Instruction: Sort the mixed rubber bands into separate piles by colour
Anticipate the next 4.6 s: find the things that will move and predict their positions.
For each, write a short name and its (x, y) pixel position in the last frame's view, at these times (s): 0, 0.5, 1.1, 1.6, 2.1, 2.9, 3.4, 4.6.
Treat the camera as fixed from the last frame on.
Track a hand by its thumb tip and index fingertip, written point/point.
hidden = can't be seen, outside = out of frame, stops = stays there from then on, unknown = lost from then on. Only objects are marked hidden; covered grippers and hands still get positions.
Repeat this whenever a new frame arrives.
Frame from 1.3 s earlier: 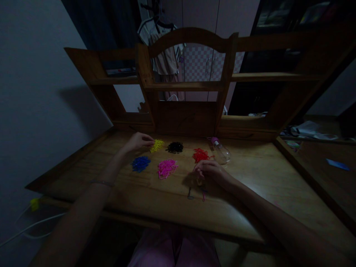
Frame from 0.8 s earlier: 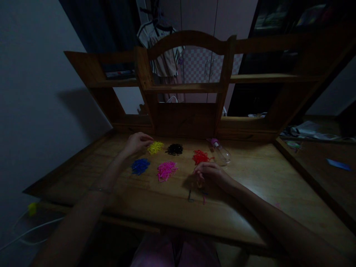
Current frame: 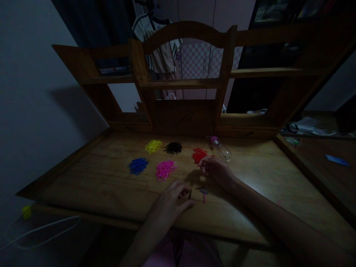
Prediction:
black rubber band: (190, 194) (190, 194) hidden hidden hidden hidden hidden (189, 177)
left hand: (192, 199)/(190, 194) (189, 201)/(189, 201) (192, 194)/(193, 194) (196, 193)/(196, 190) (196, 193)/(197, 192) (200, 191)/(201, 188) (197, 180)/(195, 180) (190, 180)/(189, 176)
right hand: (205, 160)/(201, 165) (207, 158)/(203, 162) (206, 158)/(202, 163) (206, 159)/(201, 164) (206, 159)/(201, 164) (206, 160)/(201, 164) (204, 161)/(200, 165) (193, 180)/(190, 175)

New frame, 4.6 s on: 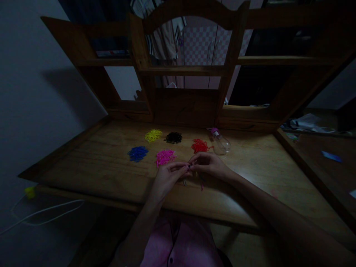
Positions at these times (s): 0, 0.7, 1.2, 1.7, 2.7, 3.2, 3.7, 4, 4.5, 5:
left hand: (190, 168)/(188, 165) (192, 167)/(190, 167) (192, 168)/(189, 166) (186, 164)/(185, 161) (195, 154)/(195, 152) (188, 164)/(192, 163) (188, 169)/(191, 166) (187, 169)/(190, 166) (190, 171)/(191, 168) (190, 171)/(189, 169)
right hand: (193, 169)/(190, 164) (193, 171)/(190, 169) (194, 169)/(190, 163) (194, 166)/(193, 166) (195, 161)/(193, 163) (195, 163)/(194, 164) (195, 162)/(194, 164) (194, 167)/(191, 164) stops

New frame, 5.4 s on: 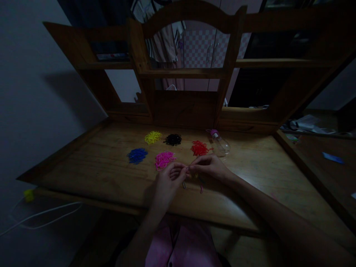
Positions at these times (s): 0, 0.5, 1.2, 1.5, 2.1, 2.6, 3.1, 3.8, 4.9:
blue rubber band: (184, 185) (184, 185) (184, 185) (184, 185) (184, 185) (184, 185) (184, 185) (184, 185) (135, 155)
left hand: (188, 170)/(185, 169) (190, 171)/(190, 174) (191, 175)/(191, 174) (189, 176)/(189, 175) (189, 179)/(190, 178) (162, 161)/(163, 161) (158, 162)/(159, 162) (181, 185)/(186, 180) (136, 153)/(136, 151)
right hand: (193, 169)/(191, 169) (193, 169)/(191, 169) (193, 172)/(192, 172) (193, 170)/(191, 169) (194, 167)/(192, 168) (192, 170)/(191, 170) (195, 163)/(195, 168) (200, 155)/(198, 160) (200, 155)/(196, 160)

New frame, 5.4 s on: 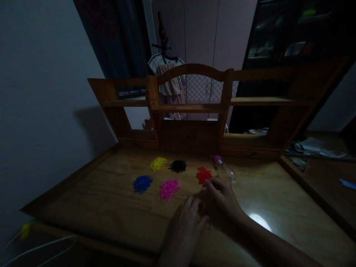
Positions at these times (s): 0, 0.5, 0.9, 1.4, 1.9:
right hand: (207, 181)/(205, 188) (213, 176)/(213, 187) (213, 176)/(213, 186) (214, 175)/(214, 187) (221, 170)/(217, 178)

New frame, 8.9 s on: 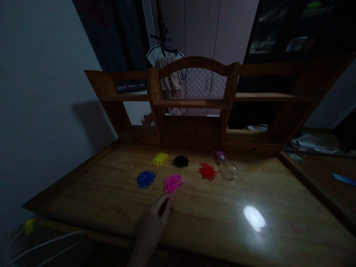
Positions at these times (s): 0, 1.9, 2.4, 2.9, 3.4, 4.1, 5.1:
clear bulb-shaped bottle: (228, 168) (228, 168) (228, 166) (236, 156) (222, 168) (214, 183) (219, 176)
purple bottle cap: (220, 154) (220, 154) (220, 155) (224, 144) (207, 157) (198, 173) (200, 168)
left hand: (169, 200)/(173, 199) (171, 201)/(174, 199) (164, 193)/(162, 185) (178, 180)/(177, 170) (202, 168)/(204, 152) (202, 174)/(200, 174) (205, 173)/(204, 156)

